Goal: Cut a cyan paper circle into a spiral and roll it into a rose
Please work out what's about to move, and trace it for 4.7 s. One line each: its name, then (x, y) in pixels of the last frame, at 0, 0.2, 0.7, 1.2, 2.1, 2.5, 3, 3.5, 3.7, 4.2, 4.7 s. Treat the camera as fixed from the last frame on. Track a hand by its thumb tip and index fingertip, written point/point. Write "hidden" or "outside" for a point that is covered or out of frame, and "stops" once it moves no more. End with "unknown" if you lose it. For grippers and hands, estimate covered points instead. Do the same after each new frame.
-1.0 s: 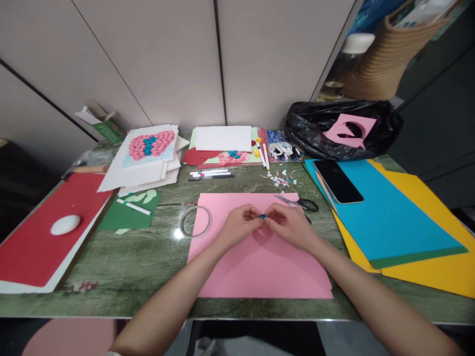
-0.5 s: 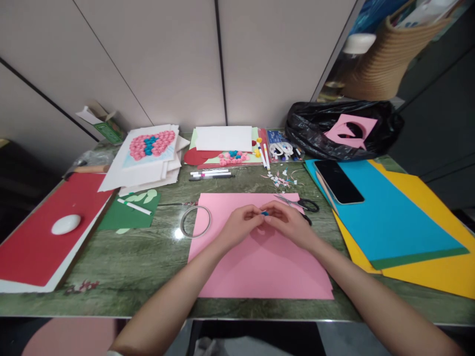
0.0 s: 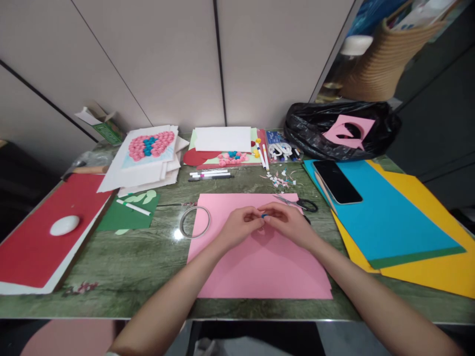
right hand: (265, 219)/(258, 213) (267, 218)/(257, 213) (265, 218)/(255, 212) (266, 215)/(259, 212) (266, 218)/(266, 223) (266, 217)/(267, 223) (265, 218)/(267, 221) (267, 214)/(268, 223) stops

